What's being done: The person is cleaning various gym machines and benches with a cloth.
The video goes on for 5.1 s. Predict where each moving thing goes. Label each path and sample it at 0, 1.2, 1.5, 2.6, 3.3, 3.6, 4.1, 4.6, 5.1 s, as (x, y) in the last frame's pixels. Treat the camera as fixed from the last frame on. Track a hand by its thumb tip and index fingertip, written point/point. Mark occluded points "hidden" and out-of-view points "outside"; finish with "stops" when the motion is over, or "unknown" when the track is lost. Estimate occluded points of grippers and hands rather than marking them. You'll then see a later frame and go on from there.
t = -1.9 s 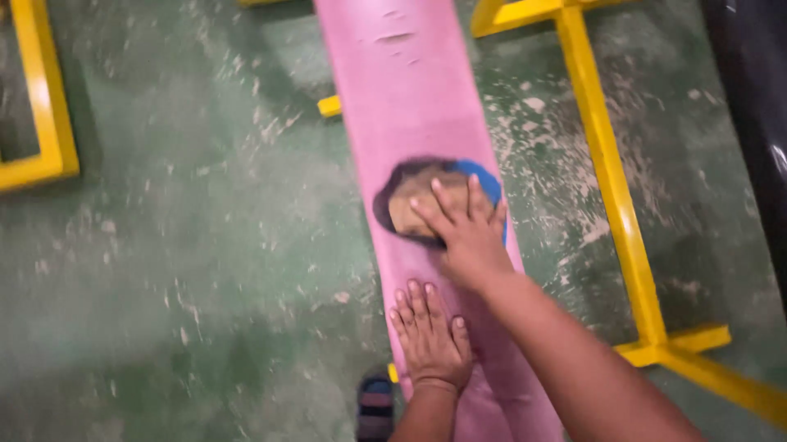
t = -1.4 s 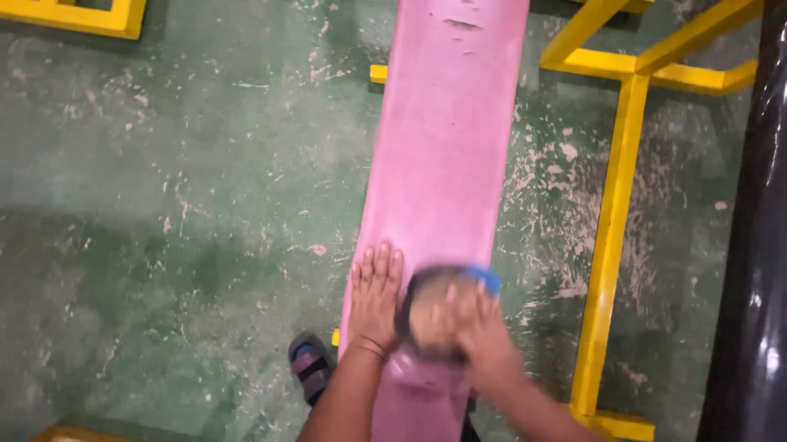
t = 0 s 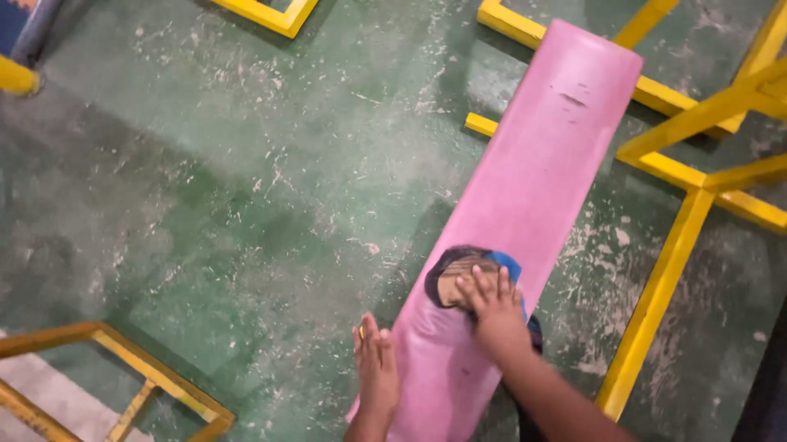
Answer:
black, tan and blue cloth: (471, 279) (420, 182) (466, 85) (517, 113) (523, 120) (543, 49) (489, 47) (549, 1) (570, 75)
left hand: (385, 338)/(369, 319) (433, 231)/(409, 228) (432, 231)/(400, 221) (443, 243)/(409, 237) (518, 128)/(498, 104) (534, 137)/(507, 105) (530, 140)/(501, 112) (525, 141)/(501, 107) (521, 141)/(500, 108)
right hand: (474, 319)/(461, 281) (429, 200)/(408, 196) (458, 104)/(446, 86) (507, 140)/(511, 112) (533, 159)/(525, 115) (539, 88)/(537, 49) (489, 65)/(468, 50) outside/(555, 1) (561, 68)/(571, 70)

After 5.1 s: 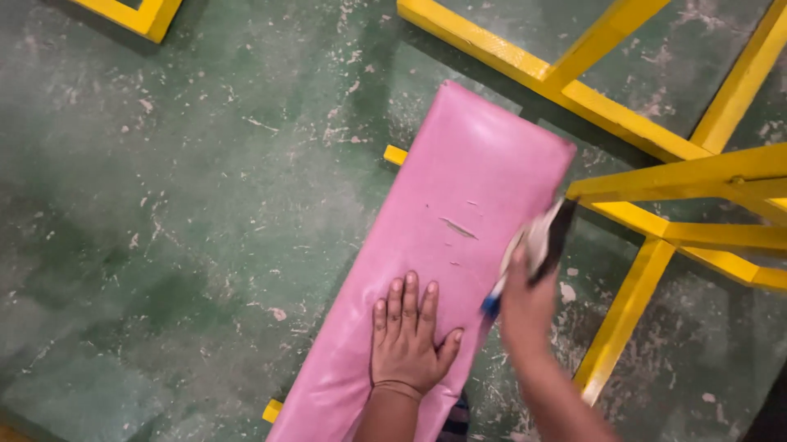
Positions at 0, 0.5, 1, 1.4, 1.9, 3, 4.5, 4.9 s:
black, tan and blue cloth: (532, 252) (573, 199) (497, 385) outside outside outside (387, 202) (365, 308)
left hand: (457, 331)/(430, 283) (461, 332)/(431, 285) (459, 333)/(435, 283) outside/(390, 412) outside outside (318, 353)/(281, 326) (273, 384)/(258, 342)
right hand: (518, 249)/(537, 233) (566, 197)/(541, 208) (481, 394)/(465, 383) outside outside outside (363, 229)/(367, 190) (346, 339)/(338, 302)

